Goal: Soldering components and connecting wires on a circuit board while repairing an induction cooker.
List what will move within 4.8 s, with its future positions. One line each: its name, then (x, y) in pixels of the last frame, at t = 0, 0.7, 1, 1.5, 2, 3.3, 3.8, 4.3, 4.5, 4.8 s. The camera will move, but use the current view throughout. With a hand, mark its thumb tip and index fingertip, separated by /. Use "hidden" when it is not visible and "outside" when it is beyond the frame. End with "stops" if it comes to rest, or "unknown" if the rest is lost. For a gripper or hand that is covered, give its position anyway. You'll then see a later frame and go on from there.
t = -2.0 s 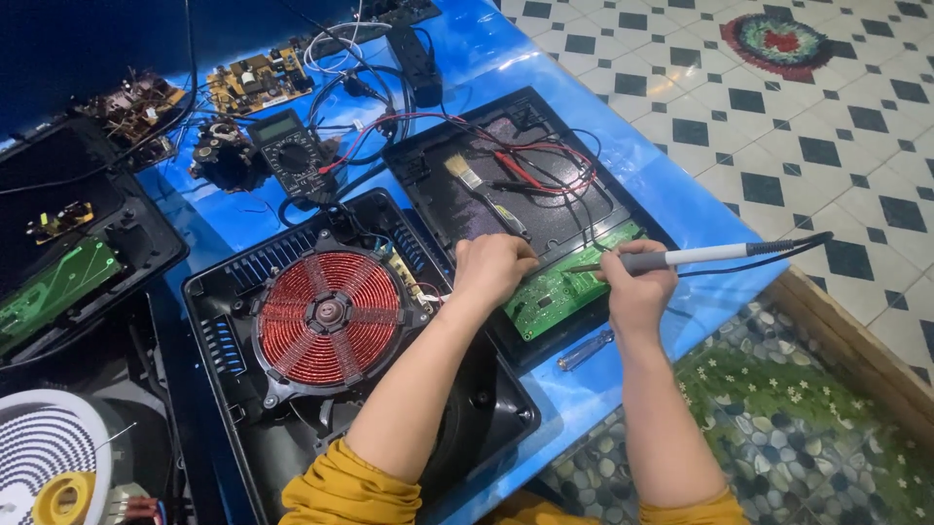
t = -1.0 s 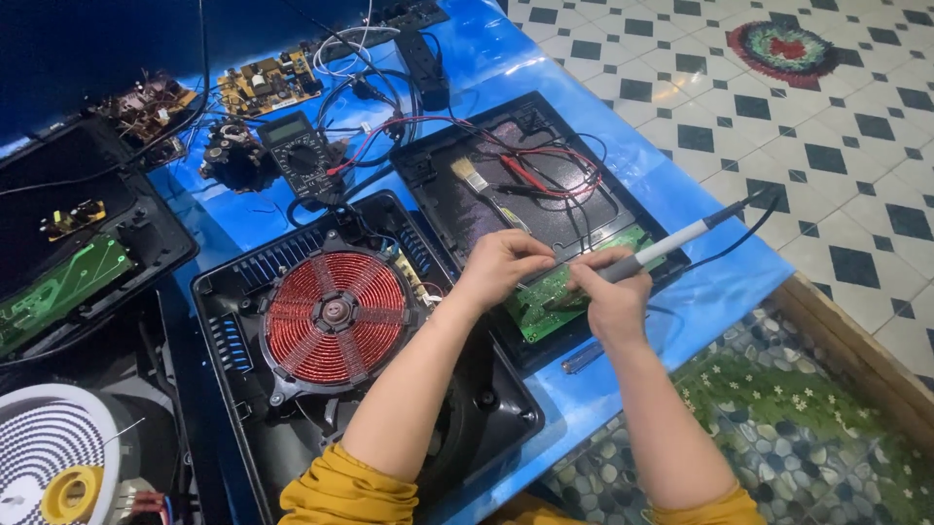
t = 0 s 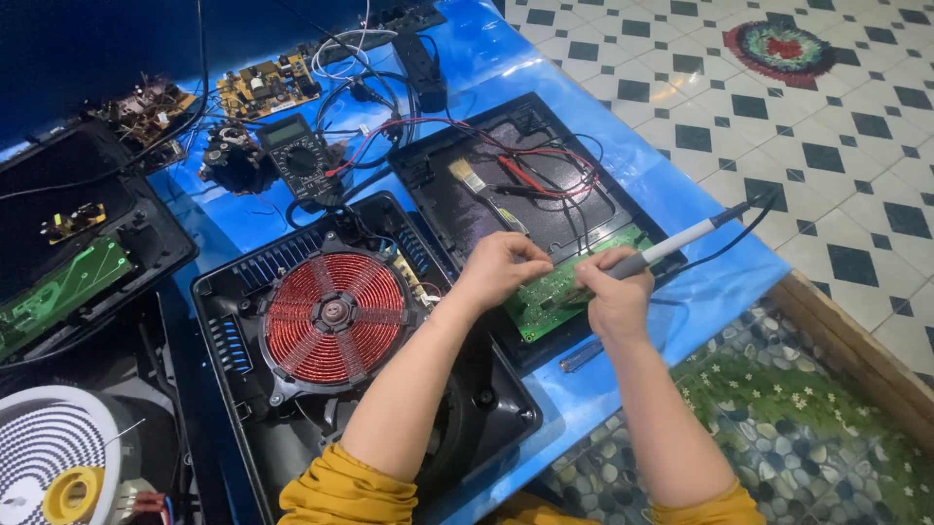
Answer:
gray and white soldering iron: (651, 254) (709, 260) (687, 261) (685, 262) (704, 266) (714, 271) (712, 270) (719, 274) (721, 275) (699, 269)
left hand: (546, 272)/(545, 268) (542, 259)/(539, 258) (540, 263)/(539, 263) (540, 263)/(540, 264) (552, 253)/(551, 254) (575, 249)/(572, 252) (575, 249)/(573, 251) (583, 250)/(578, 251) (581, 250)/(575, 251) (531, 263)/(527, 263)
right hand: (571, 267)/(603, 270) (644, 246)/(658, 249) (617, 258)/(636, 250) (616, 259)/(633, 253) (635, 253)/(655, 248) (650, 252)/(667, 248) (646, 252)/(666, 247) (656, 255)/(674, 250) (654, 257)/(674, 252) (629, 263)/(649, 261)

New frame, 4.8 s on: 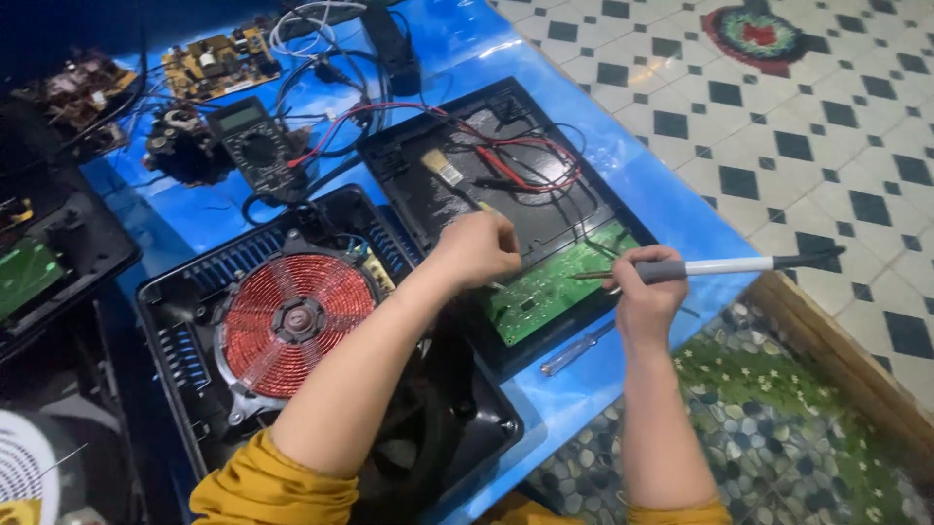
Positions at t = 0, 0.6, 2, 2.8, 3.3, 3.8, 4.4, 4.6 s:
gray and white soldering iron: (692, 268) (661, 266) (670, 264) (677, 266) (646, 287) (640, 286) stops
left hand: (516, 260)/(511, 260) (502, 275)/(500, 273) (519, 275)/(516, 273) (518, 274)/(517, 273) (485, 287)/(490, 287) stops
right hand: (618, 260)/(639, 258) (589, 267)/(605, 264) (599, 265)/(616, 263) (609, 262)/(622, 259) (572, 295)/(589, 285) (569, 294)/(582, 285) (563, 298)/(578, 286) (562, 299)/(577, 287)

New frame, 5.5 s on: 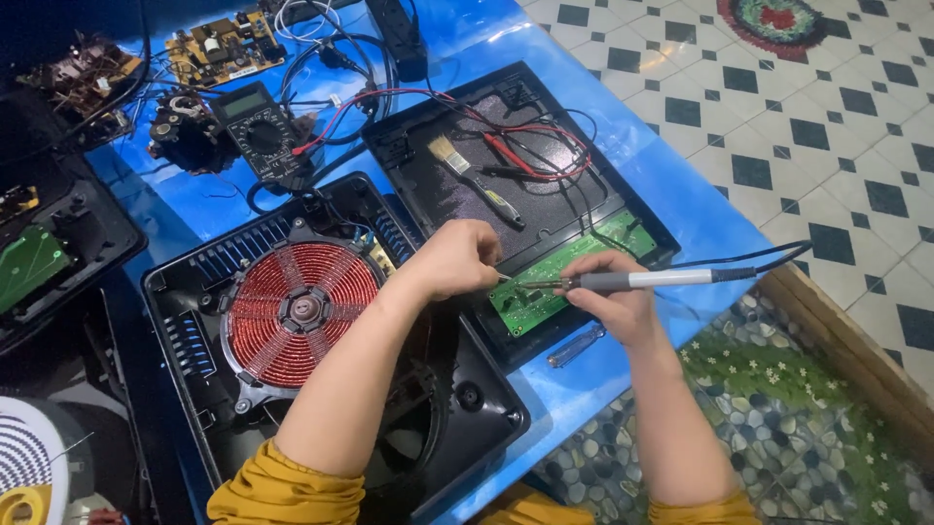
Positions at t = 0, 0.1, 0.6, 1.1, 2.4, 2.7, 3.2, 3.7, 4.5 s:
gray and white soldering iron: (638, 279) (637, 279) (667, 267) (672, 256) (655, 256) (654, 254) (668, 253) (663, 253) (637, 264)
left hand: (487, 279)/(489, 278) (487, 279)/(488, 277) (495, 274)/(497, 272) (521, 269)/(518, 270) (506, 280)/(506, 278) (507, 287)/(506, 285) (509, 286)/(506, 287) (516, 286)/(517, 286) (501, 298)/(500, 296)
right hand: (563, 290)/(580, 274) (562, 293)/(579, 274) (593, 264)/(615, 259) (604, 257)/(622, 255) (587, 259)/(606, 258) (586, 261)/(603, 262) (599, 256)/(618, 258) (595, 261)/(614, 263) (569, 285)/(588, 271)

